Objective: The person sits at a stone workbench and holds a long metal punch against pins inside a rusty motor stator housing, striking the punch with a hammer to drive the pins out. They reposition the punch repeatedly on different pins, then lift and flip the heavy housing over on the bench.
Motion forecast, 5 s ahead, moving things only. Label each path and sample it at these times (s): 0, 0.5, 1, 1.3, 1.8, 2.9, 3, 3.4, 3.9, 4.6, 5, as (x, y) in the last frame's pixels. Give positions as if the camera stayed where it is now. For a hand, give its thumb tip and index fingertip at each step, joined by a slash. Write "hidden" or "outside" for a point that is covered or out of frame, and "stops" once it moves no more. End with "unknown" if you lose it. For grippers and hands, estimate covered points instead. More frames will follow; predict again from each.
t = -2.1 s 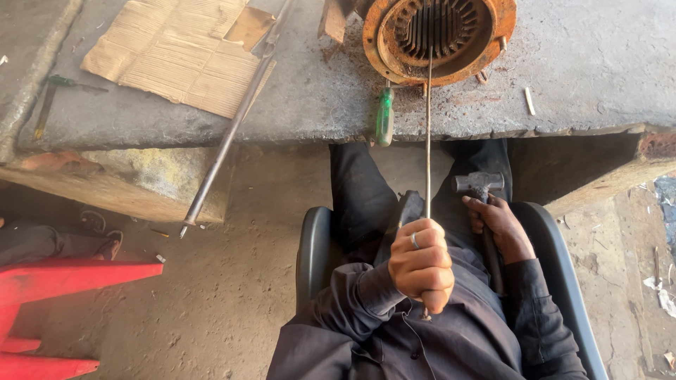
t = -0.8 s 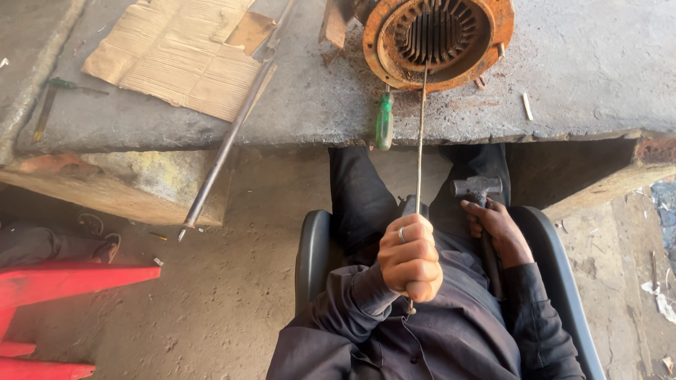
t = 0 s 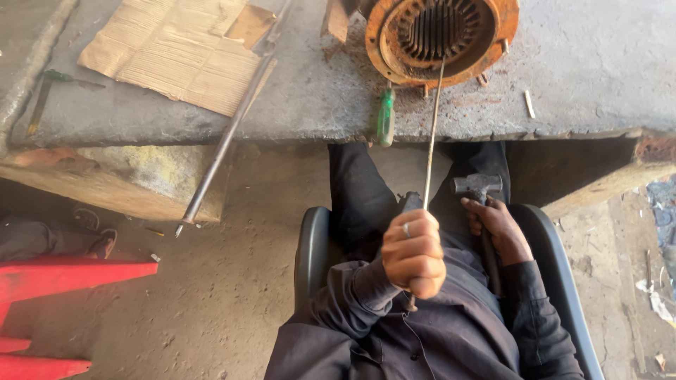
long thin flat metal punch: (428, 185) (420, 185) (410, 163) (412, 161) (412, 162) (421, 158) (421, 158) (427, 155) (432, 156) (436, 149) (437, 149)
short-handled steel sledge hammer: (481, 198) (482, 197) (483, 197) (500, 194) (431, 337) (419, 286) (422, 307) (429, 273) (440, 283) (449, 264) (448, 287)
left hand: (444, 266)/(432, 266) (433, 267)/(429, 268) (414, 220)/(413, 234) (405, 219)/(422, 212) (413, 207)/(431, 201) (431, 204)/(444, 204) (435, 204)/(447, 201) (443, 192)/(451, 201) (455, 185)/(462, 193) (464, 184)/(467, 190) (468, 188)/(467, 189)
right hand: (464, 200)/(471, 204) (466, 201)/(472, 205) (468, 201)/(472, 204) (483, 209)/(489, 214) (415, 339)/(419, 315) (409, 311)/(420, 275) (408, 326)/(416, 291) (419, 302)/(422, 280) (423, 303)/(435, 278) (436, 287)/(445, 256) (438, 303)/(446, 263)

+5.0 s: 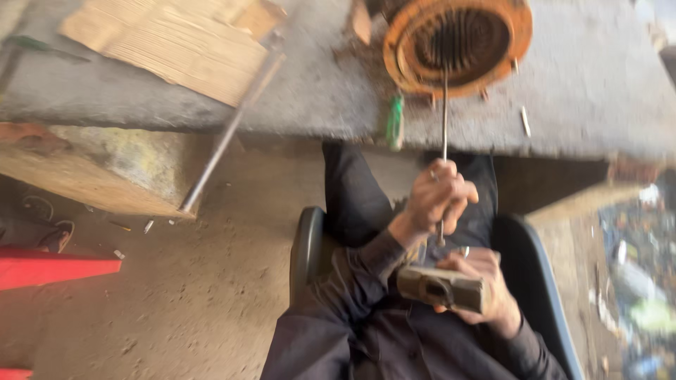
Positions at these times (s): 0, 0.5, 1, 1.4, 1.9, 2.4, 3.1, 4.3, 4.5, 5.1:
long thin flat metal punch: (445, 155) (450, 145) (457, 140) (456, 133) (456, 125) (458, 119) (450, 165) (454, 192) stops
short-handled steel sledge hammer: (443, 290) (462, 256) (479, 249) (478, 245) (482, 225) (482, 218) (620, 305) (572, 334) (572, 333) (564, 330)
left hand: (473, 194)/(470, 195) (479, 182)/(479, 189) (494, 181)/(489, 182) (494, 172)/(491, 175) (495, 164)/(490, 162) (496, 154)/(492, 150) (494, 236)/(484, 221) (512, 319)/(490, 286) (513, 323)/(494, 288) (511, 313)/(494, 283)
right hand: (433, 306)/(440, 268) (457, 276)/(463, 246) (462, 275)/(469, 247) (467, 261)/(475, 235) (469, 241)/(471, 224) (474, 229)/(472, 230) (656, 313)/(627, 285) (564, 364)/(542, 319) (565, 357)/(547, 314) (557, 356)/(537, 316)

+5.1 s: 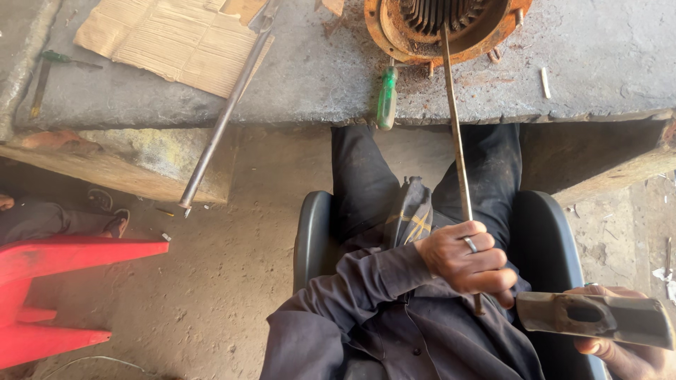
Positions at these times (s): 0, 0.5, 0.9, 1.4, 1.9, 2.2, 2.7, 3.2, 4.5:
long thin flat metal punch: (462, 171) (472, 167) (489, 168) (484, 166) (477, 165) (478, 163) (474, 159) (471, 155) (459, 149)
short-handled steel sledge hammer: (594, 318) (601, 313) (609, 306) (605, 335) (585, 357) (552, 348) (553, 331) (552, 347) (522, 333)
left hand: (519, 302)/(502, 269) (540, 274)/(518, 246) (509, 296)/(516, 245) (519, 264)/(500, 224) (515, 269)/(496, 224) (510, 269)/(496, 222) (505, 263)/(487, 216) (494, 226)/(485, 211) (483, 196)/(469, 197)
right hand: (582, 346)/(564, 302) (594, 343)/(581, 298) (592, 328)/(591, 290) (580, 354)/(581, 313) (554, 330)/(586, 320) (542, 324)/(554, 312) (539, 324)/(555, 301) (522, 322)/(543, 302) (500, 297)/(512, 282)

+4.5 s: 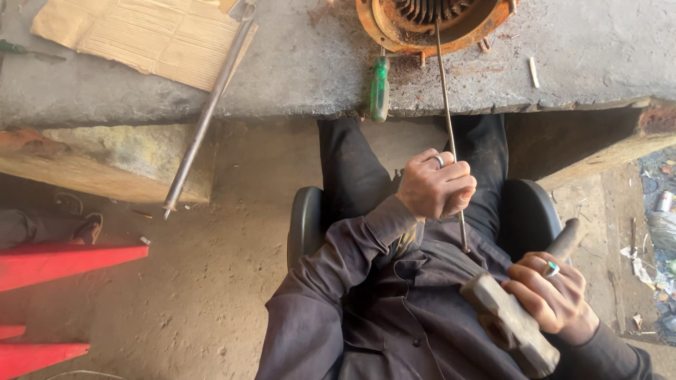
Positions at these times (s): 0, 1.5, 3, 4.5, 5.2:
long thin flat metal punch: (451, 139) (446, 108) (449, 129) (429, 148) (435, 147)
short-handled steel sledge hammer: (518, 317) (504, 257) (471, 221) (453, 190) (454, 187)
left hand: (476, 186)/(461, 187) (452, 116)/(450, 143) (465, 137)/(456, 163) (424, 170)/(447, 170) (442, 236)/(452, 209)
right hand: (495, 283)/(506, 269) (491, 233)/(501, 220) (442, 228)/(456, 212) (443, 202)/(457, 211) (450, 199)/(458, 202)

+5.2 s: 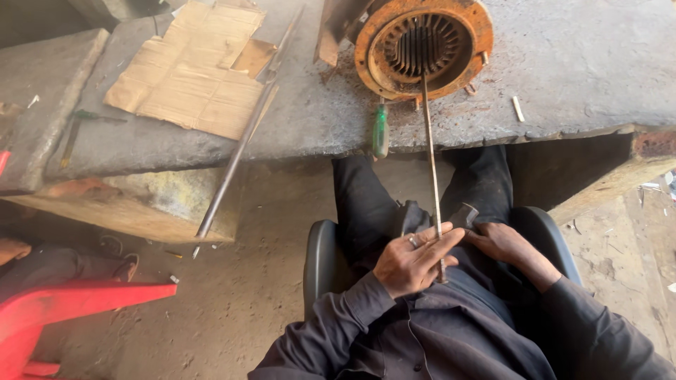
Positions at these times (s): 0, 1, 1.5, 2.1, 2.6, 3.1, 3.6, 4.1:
long thin flat metal punch: (433, 177) (380, 49) (382, 45) (385, 41) (407, 54) hidden hidden hidden
short-handled steel sledge hammer: (467, 220) (463, 223) (468, 223) (486, 208) outside (406, 113) (405, 67) (384, 112)
left hand: (448, 261)/(454, 234) (293, 17)/(338, 29) unknown
right hand: (464, 231)/(473, 234) (460, 230)/(476, 237) (464, 230)/(480, 237) (488, 224)/(500, 216) (373, 78)/outside (420, 119)/(404, 49) (431, 98)/(419, 33) (414, 115)/(402, 47)

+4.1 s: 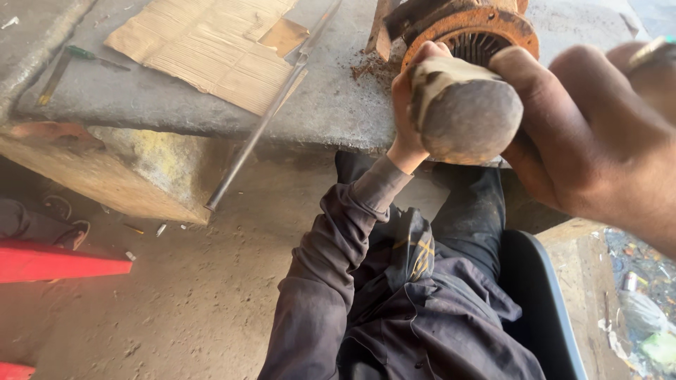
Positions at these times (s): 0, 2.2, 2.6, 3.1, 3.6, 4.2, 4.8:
long thin flat metal punch: hidden (504, 8) (503, 14) hidden hidden (542, 9) hidden
short-handled steel sledge hammer: (467, 111) (544, 36) outside (568, 17) (581, 2) outside (574, 12)
left hand: (456, 79)/(451, 75) (493, 29)/outside (496, 22)/outside (545, 21)/outside (527, 18)/outside (529, 30)/outside (531, 42)/(544, 30)
right hand: (492, 120)/(512, 52) (508, 46)/outside (505, 40)/outside (544, 59)/(547, 8) (552, 47)/outside (552, 40)/outside (559, 47)/(554, 5)

